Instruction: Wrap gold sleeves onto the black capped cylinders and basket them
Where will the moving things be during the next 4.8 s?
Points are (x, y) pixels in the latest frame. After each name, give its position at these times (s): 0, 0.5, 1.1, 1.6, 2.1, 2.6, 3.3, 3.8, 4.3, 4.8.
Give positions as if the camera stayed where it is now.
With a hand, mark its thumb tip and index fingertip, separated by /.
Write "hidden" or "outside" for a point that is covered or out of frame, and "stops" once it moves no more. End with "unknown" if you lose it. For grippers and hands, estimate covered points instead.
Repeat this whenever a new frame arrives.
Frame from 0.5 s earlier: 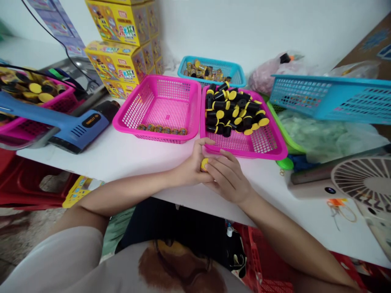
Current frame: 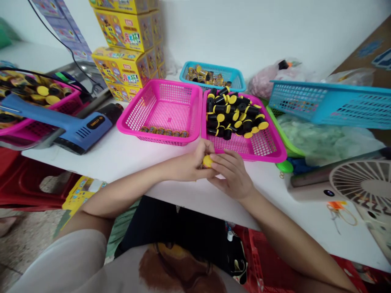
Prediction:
black cylinder with yellow cap: (207, 162) (188, 114) (186, 127) stops
black cylinder with yellow cap: hidden hidden (262, 128) (265, 136) (258, 138) (257, 138) (238, 147) (229, 157) (216, 161) (214, 159)
gold printed sleeve: hidden (186, 117) (185, 128) stops
gold printed sleeve: hidden hidden hidden hidden (187, 197) (188, 175) (212, 155) (213, 159) (211, 162) (209, 160)
small stack of flat gold sleeves: (190, 174) (190, 174) (190, 174) (190, 174) (186, 197) (188, 176) stops
left hand: (219, 172)/(213, 155) (202, 112)/(196, 105) (193, 128)/(187, 125) (197, 116)/(196, 112) (184, 216)/(191, 209) (180, 179)/(188, 176) (215, 159)/(218, 133) (215, 163)/(212, 124) (219, 172)/(218, 128) (218, 166)/(218, 141)
right hand: (208, 174)/(207, 166) (253, 129)/(253, 120) (257, 133)/(257, 124) (257, 139)/(262, 129) (252, 142)/(253, 132) (251, 143)/(252, 132) (237, 153)/(240, 141) (231, 161)/(232, 150) (217, 171)/(225, 152) (216, 164)/(222, 155)

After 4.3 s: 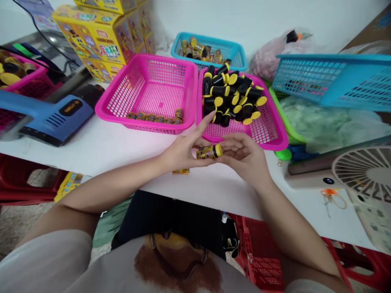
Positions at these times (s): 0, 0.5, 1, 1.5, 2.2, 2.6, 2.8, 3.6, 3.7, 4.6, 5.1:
black cylinder with yellow cap: (211, 151) (209, 148) (211, 148) (208, 151) (193, 118) (167, 112) (167, 112) (170, 114) stops
black cylinder with yellow cap: hidden hidden hidden hidden hidden (245, 114) (248, 111) (238, 133) (238, 133) (232, 142) (231, 143)
gold printed sleeve: (206, 152) (204, 150) (208, 151) (205, 155) (176, 124) (167, 114) (167, 114) (170, 116) stops
gold printed sleeve: hidden hidden hidden hidden hidden hidden hidden (180, 191) (181, 186) (186, 162) (186, 167)
small stack of flat gold sleeves: (180, 171) (180, 171) (180, 171) (180, 171) (180, 171) (180, 171) (180, 171) (181, 192) (182, 187) (187, 163) (189, 172)
left hand: (215, 163)/(215, 113) (215, 157)/(214, 128) (224, 161)/(208, 142) (221, 167)/(214, 140) (201, 129)/(195, 112) (172, 110)/(167, 108) (176, 115)/(171, 112) (177, 210)/(187, 202) (176, 205)/(187, 199) (177, 171)/(195, 165) (173, 174)/(193, 164)
right hand: (213, 162)/(222, 140) (212, 155)/(219, 144) (209, 159)/(213, 139) (204, 164)/(207, 149) (225, 133)/(233, 114) (239, 121)/(245, 107) (240, 114)/(245, 110) (231, 139)/(241, 126) (230, 140)/(240, 127) (223, 148)/(233, 134) (222, 149)/(233, 135)

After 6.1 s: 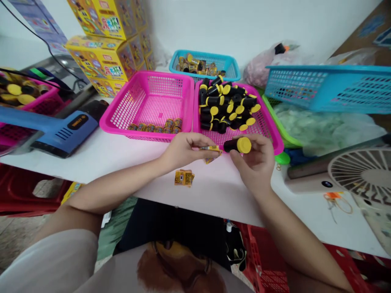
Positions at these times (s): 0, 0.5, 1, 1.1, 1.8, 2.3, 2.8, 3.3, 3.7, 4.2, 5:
black cylinder with yellow cap: (238, 145) (229, 153) (213, 160) (211, 162) (207, 162) (204, 164) (174, 113) (160, 120) (161, 123) stops
black cylinder with yellow cap: hidden hidden hidden hidden hidden hidden hidden (232, 107) (247, 112) (245, 129) (237, 133)
gold printed sleeve: (211, 152) (209, 162) (204, 159) (203, 161) (204, 165) (201, 168) (175, 139) (160, 123) stops
gold printed sleeve: hidden hidden hidden hidden hidden hidden hidden hidden hidden (182, 181) (191, 174)
left hand: (219, 155)/(216, 149) (203, 160)/(209, 148) (211, 171)/(211, 140) (212, 176)/(212, 140) (222, 176)/(212, 151) (217, 178)/(210, 152) (184, 124)/(180, 116) (167, 120)/(161, 116) (171, 116)/(164, 110) (182, 213)/(188, 195) (195, 175)/(197, 174)
right hand: (229, 152)/(244, 140) (231, 158)/(231, 145) (215, 167)/(216, 152) (213, 172)/(213, 154) (203, 173)/(206, 157) (204, 177)/(201, 171) (223, 125)/(228, 108) (226, 113)/(229, 105) (241, 121)/(251, 108) (242, 135)/(251, 122) (234, 141)/(240, 127)

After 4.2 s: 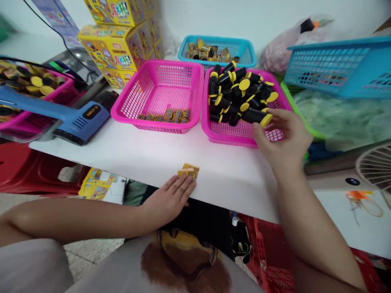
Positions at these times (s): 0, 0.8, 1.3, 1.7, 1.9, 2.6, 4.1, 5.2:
black cylinder with yellow cap: (257, 118) (248, 123) (242, 141) (222, 147) (216, 148) (214, 144) (205, 158) hidden
gold printed sleeve: (188, 172) (197, 164) (215, 149) (211, 148) (209, 148) (213, 148) (201, 160) hidden
left hand: (188, 203)/(194, 186) (202, 165)/(204, 163) (216, 150)/(220, 145) (217, 156)/(223, 142) (216, 159)/(217, 137) (220, 156)/(211, 124) (215, 178)/(216, 149) unknown
right hand: (254, 125)/(265, 111) (245, 131)/(252, 116) (245, 143)/(241, 131) (224, 155)/(223, 140) (218, 158)/(219, 142) (212, 158)/(213, 136) (204, 172)/(199, 163) (224, 117)/(220, 107)

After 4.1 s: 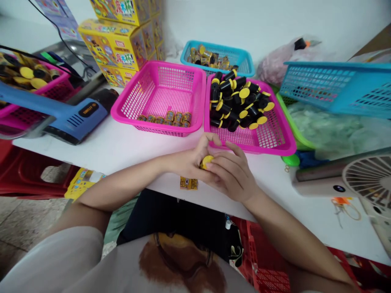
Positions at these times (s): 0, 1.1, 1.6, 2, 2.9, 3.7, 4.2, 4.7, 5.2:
black cylinder with yellow cap: (207, 163) hidden hidden hidden (163, 115) stops
black cylinder with yellow cap: hidden (222, 120) (227, 125) (233, 130) (247, 145) (246, 150) (234, 156) (229, 152) (227, 154)
gold printed sleeve: (203, 165) hidden hidden hidden (163, 116) stops
gold printed sleeve: hidden hidden hidden hidden (203, 143) (209, 151) stops
small stack of flat gold sleeves: (189, 183) (189, 183) hidden hidden (201, 167) stops
right hand: (208, 178)/(203, 169) (225, 123)/(221, 113) unknown

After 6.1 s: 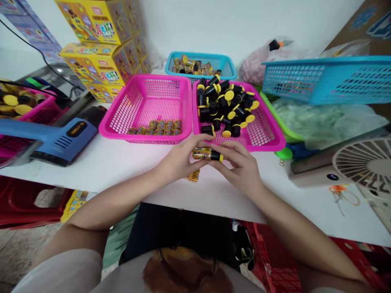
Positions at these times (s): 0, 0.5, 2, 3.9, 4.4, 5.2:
black cylinder with yellow cap: (211, 155) (209, 163) (204, 166) hidden (146, 125) (146, 125)
gold printed sleeve: (202, 154) (207, 166) (200, 169) hidden (146, 127) (146, 127)
left hand: (211, 163)/(214, 140) (218, 176)/(211, 138) (222, 180)/(213, 150) (164, 123)/(169, 119) (184, 190)/(197, 184) (180, 182)/(186, 185)
right hand: (211, 161)/(210, 147) (215, 168)/(208, 160) (201, 179)/(203, 168) unknown

